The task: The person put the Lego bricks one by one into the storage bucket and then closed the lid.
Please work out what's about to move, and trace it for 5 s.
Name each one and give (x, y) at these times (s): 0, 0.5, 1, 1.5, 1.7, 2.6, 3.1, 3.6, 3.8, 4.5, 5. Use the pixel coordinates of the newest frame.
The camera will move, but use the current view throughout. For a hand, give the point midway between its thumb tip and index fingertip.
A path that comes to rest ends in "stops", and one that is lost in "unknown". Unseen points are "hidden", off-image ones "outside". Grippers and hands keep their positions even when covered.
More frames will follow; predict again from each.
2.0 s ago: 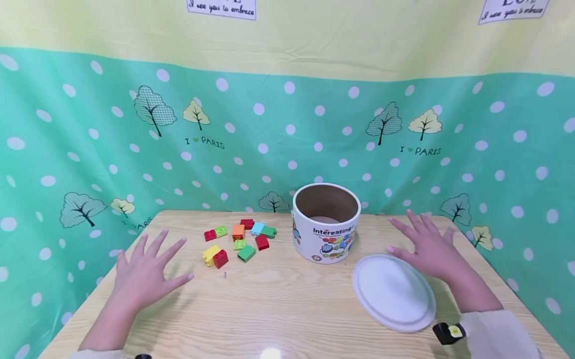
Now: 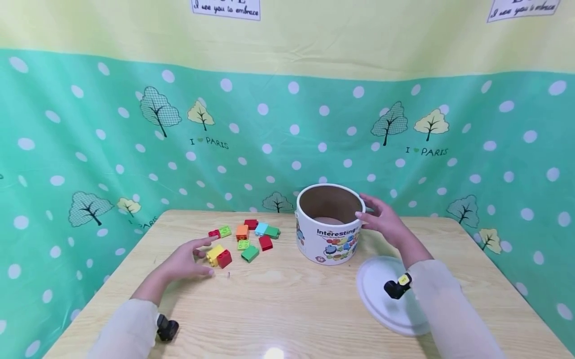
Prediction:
yellow Lego brick: (215, 254) (215, 254) (215, 253) (212, 250) (213, 242) (240, 228) (259, 224) (273, 216) (278, 213) (294, 203) (303, 198)
left hand: (210, 256) (212, 258) (215, 257) (207, 251) (207, 244) (236, 229) (255, 227) (269, 218) (274, 215) (291, 205) (299, 200)

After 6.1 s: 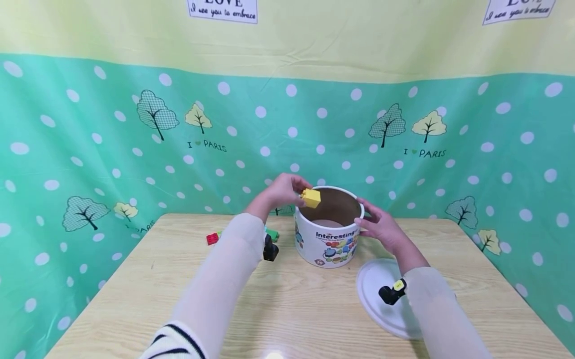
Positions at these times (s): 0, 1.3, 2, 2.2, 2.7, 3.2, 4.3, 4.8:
left hand: (306, 198) (294, 204) (283, 212) (278, 217) (257, 229) (233, 240) (219, 264) (221, 265)

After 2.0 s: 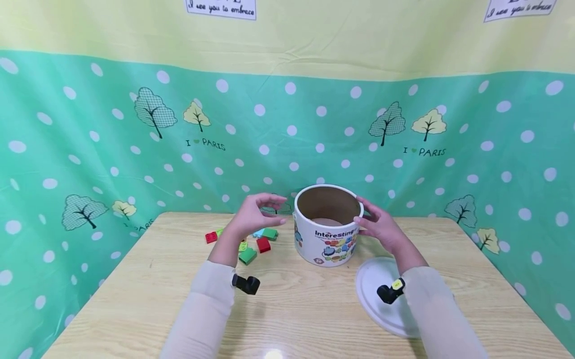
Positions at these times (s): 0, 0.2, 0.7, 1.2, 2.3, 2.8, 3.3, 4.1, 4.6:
tall red Lego brick: hidden hidden (222, 262) (222, 262) (222, 261) (224, 262) (229, 259) (253, 246) (271, 236)
left hand: (282, 211) (277, 216) (256, 228) (232, 239) (217, 263) (220, 264) (224, 259) (248, 246) (267, 235)

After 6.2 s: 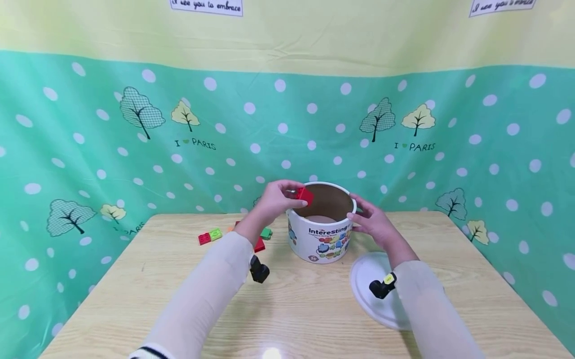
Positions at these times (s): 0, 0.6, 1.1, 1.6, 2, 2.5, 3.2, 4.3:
left hand: (302, 195) (308, 194) (303, 187) (287, 196) (274, 204) (256, 214) (220, 228) (196, 239)

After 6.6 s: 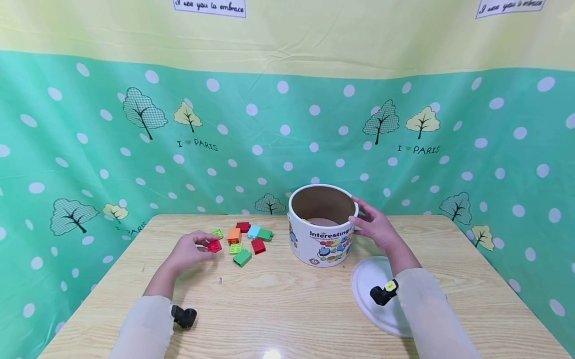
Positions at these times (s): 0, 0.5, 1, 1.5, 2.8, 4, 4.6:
flat red Lego brick: (214, 245) (222, 243) (233, 237) (245, 231) (283, 212) (316, 223) hidden
left hand: (211, 248) (218, 246) (231, 241) (244, 233) (283, 216) (307, 198) (297, 200)

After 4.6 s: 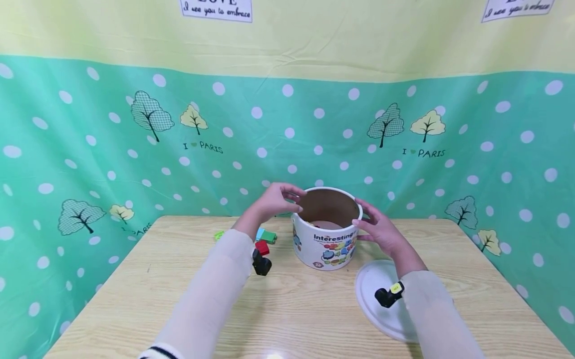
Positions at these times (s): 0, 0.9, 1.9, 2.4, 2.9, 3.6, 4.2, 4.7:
left hand: (301, 202) (279, 210) (252, 233) (242, 246) (243, 254) (239, 262) stops

